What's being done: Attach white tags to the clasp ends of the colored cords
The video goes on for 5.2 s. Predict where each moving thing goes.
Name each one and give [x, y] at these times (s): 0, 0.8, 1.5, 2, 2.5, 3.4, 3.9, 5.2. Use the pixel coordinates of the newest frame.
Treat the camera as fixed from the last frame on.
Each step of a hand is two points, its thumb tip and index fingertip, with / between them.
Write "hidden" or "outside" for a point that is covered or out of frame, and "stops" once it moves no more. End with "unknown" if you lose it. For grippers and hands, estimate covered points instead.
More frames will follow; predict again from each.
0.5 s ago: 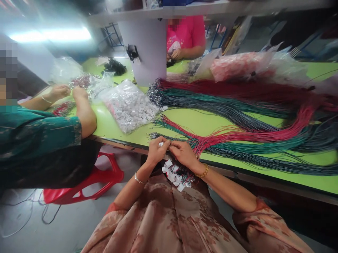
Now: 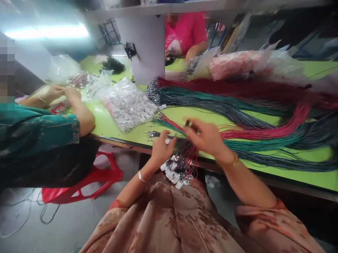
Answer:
black tape roll: [191, 125] [211, 112] stops
small white plastic tag: hidden hidden [141, 114] [152, 130] [157, 134] [156, 136] [158, 135] [161, 134]
black cord with metal clasp: hidden hidden [159, 135] [157, 133] [160, 136] [166, 139] [167, 138] hidden
green cord with metal clasp: hidden hidden hidden hidden hidden [163, 123] [152, 120] [164, 136]
left hand: [174, 138]/[172, 138] [163, 140]/[165, 135] [144, 114]/[144, 111] [152, 128]/[150, 128] [156, 131]/[155, 131] [157, 132]/[155, 134] [159, 132]/[157, 133] [160, 129]/[159, 131]
right hand: [184, 132]/[182, 128] [161, 136]/[162, 135] [163, 132]/[162, 133] [159, 133]/[160, 135] [159, 134]/[162, 137] [169, 124]/[169, 124] [153, 120]/[153, 122] [164, 134]/[165, 137]

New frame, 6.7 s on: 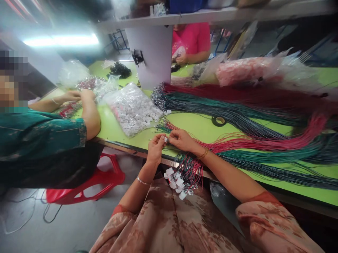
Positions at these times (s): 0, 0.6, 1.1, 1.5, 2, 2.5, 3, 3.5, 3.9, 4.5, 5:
small white plastic tag: [166, 139] [166, 139] [164, 144] [177, 165] hidden hidden hidden hidden hidden hidden hidden
small white plastic tag: hidden hidden hidden hidden hidden [158, 135] [159, 137] [160, 139] [159, 144] [162, 139] [162, 138]
black cord with metal clasp: hidden hidden hidden hidden [164, 142] [162, 139] [162, 140] [163, 141] [169, 148] [171, 145] hidden
green cord with metal clasp: hidden hidden hidden hidden hidden hidden hidden hidden [167, 129] [162, 128] [166, 138]
left hand: [165, 136]/[164, 136] [164, 136]/[163, 138] [165, 143]/[165, 144] [179, 155]/[181, 150] [148, 125]/[151, 121] [158, 132]/[157, 132] [159, 135]/[160, 134] [162, 136]/[162, 137] [162, 142]/[162, 142] [162, 137]/[159, 134] [161, 135]/[161, 135]
right hand: [170, 140]/[173, 143] [169, 140]/[171, 144] [167, 139]/[168, 142] [165, 142]/[166, 142] [167, 137]/[167, 139] [164, 140]/[165, 140] [166, 141]/[167, 142] [164, 141]/[165, 144] [169, 135]/[169, 136] [164, 128]/[165, 130] [169, 139]/[172, 142]

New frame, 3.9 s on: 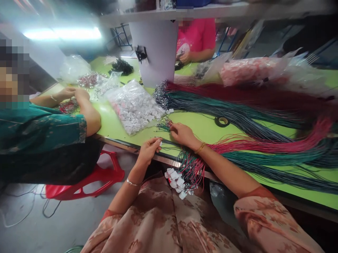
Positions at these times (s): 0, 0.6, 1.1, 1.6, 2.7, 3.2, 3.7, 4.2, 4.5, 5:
small white plastic tag: [160, 143] [164, 138] [164, 137] [165, 138] [166, 138] [166, 136] [169, 140] [169, 145] [204, 183] [194, 182]
green cord with metal clasp: [168, 128] [164, 127] [168, 137] [170, 139] [175, 143] hidden hidden hidden hidden hidden
red cord with metal clasp: hidden hidden hidden hidden [175, 124] [171, 134] [172, 139] hidden hidden hidden
left hand: [164, 141]/[163, 141] [164, 136]/[161, 133] [164, 134]/[163, 134] [165, 135]/[165, 135] [166, 134]/[165, 135] [166, 133]/[165, 133] [169, 134]/[167, 136] [175, 146]/[175, 146] [203, 186]/[206, 181] [150, 120]/[154, 119]
right hand: [171, 134]/[170, 135] [166, 127]/[167, 129] [172, 138]/[174, 141] [171, 138]/[174, 142] [178, 120]/[177, 121] [173, 135]/[174, 138] [172, 139]/[175, 142] [172, 136]/[174, 141] [167, 143]/[167, 142] [169, 138]/[168, 139]

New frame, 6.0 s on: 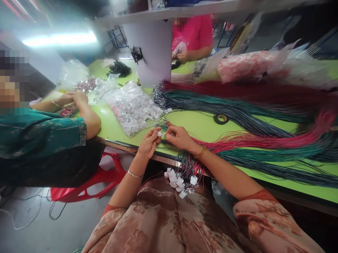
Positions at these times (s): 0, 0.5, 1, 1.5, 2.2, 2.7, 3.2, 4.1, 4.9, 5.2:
small white plastic tag: [160, 134] [161, 139] [158, 142] [159, 143] [163, 139] [165, 138] [167, 139] [166, 139] [171, 137] [171, 137]
black cord with metal clasp: [164, 136] [164, 141] [170, 145] [170, 146] hidden hidden hidden hidden hidden hidden
green cord with metal clasp: hidden hidden [167, 130] [168, 130] [170, 137] [170, 138] [171, 139] [176, 143] hidden hidden
red cord with metal clasp: hidden hidden hidden hidden hidden hidden hidden [174, 120] [175, 134] [176, 135]
left hand: [159, 131]/[160, 129] [161, 137]/[160, 139] [159, 139]/[158, 140] [161, 139]/[159, 141] [164, 135]/[163, 136] [166, 134]/[164, 135] [166, 135]/[164, 137] [167, 135]/[166, 136] [170, 133]/[169, 134] [170, 134]/[169, 134]
right hand: [167, 136]/[168, 138] [165, 143]/[166, 146] [173, 132]/[172, 133] [172, 132]/[172, 132] [173, 137]/[173, 138] [173, 141]/[172, 141] [174, 142]/[172, 142] [176, 118]/[175, 119] [177, 136]/[176, 137] [178, 138]/[177, 139]

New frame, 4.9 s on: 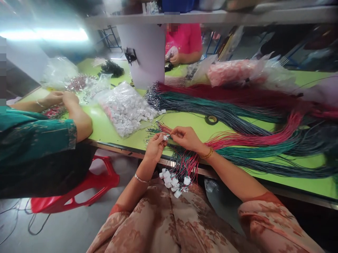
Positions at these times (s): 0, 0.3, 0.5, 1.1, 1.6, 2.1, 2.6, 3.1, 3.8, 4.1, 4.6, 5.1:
small white plastic tag: [166, 137] [166, 137] [166, 138] [167, 141] [174, 161] [184, 186] stops
round white marked label: hidden hidden hidden hidden hidden hidden hidden hidden [195, 151] [198, 166] [193, 172] [193, 172]
left hand: [165, 134]/[164, 135] [165, 135]/[164, 135] [166, 134]/[165, 135] [168, 137]/[168, 138] [200, 186]/[204, 181] [145, 121]/[149, 120] [145, 122]/[148, 119] [154, 134]/[158, 133] [174, 164]/[173, 159] [174, 179]/[176, 174] [139, 127]/[142, 126] [145, 122]/[146, 121]
right hand: [172, 136]/[171, 138] [172, 139]/[172, 139] [172, 139]/[171, 140] [169, 141]/[170, 143] [161, 148]/[162, 149] [163, 141]/[163, 143] [171, 128]/[172, 129] [213, 120]/[212, 119] [192, 154]/[190, 155] [199, 166]/[193, 165] [167, 142]/[164, 144] [164, 142]/[164, 144]

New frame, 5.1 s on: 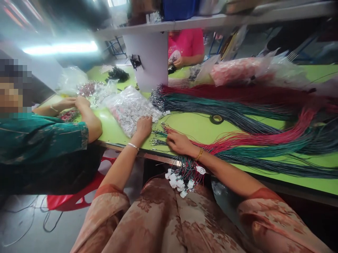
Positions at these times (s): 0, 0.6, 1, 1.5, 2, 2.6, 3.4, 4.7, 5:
black cord with metal clasp: [165, 142] [162, 139] [164, 139] [165, 142] [165, 143] [169, 147] [171, 145] stops
left hand: [150, 123]/[151, 122] [155, 135]/[155, 135] [160, 135]/[159, 137] [161, 138]/[160, 140] [162, 138]/[160, 141] [159, 141]/[158, 143] [161, 136]/[160, 137] stops
right hand: [169, 141]/[169, 143] [163, 139]/[164, 141] [164, 139]/[169, 142] [165, 142]/[168, 145] [164, 143]/[168, 145] [168, 133]/[168, 134] [169, 136]/[169, 138] unknown

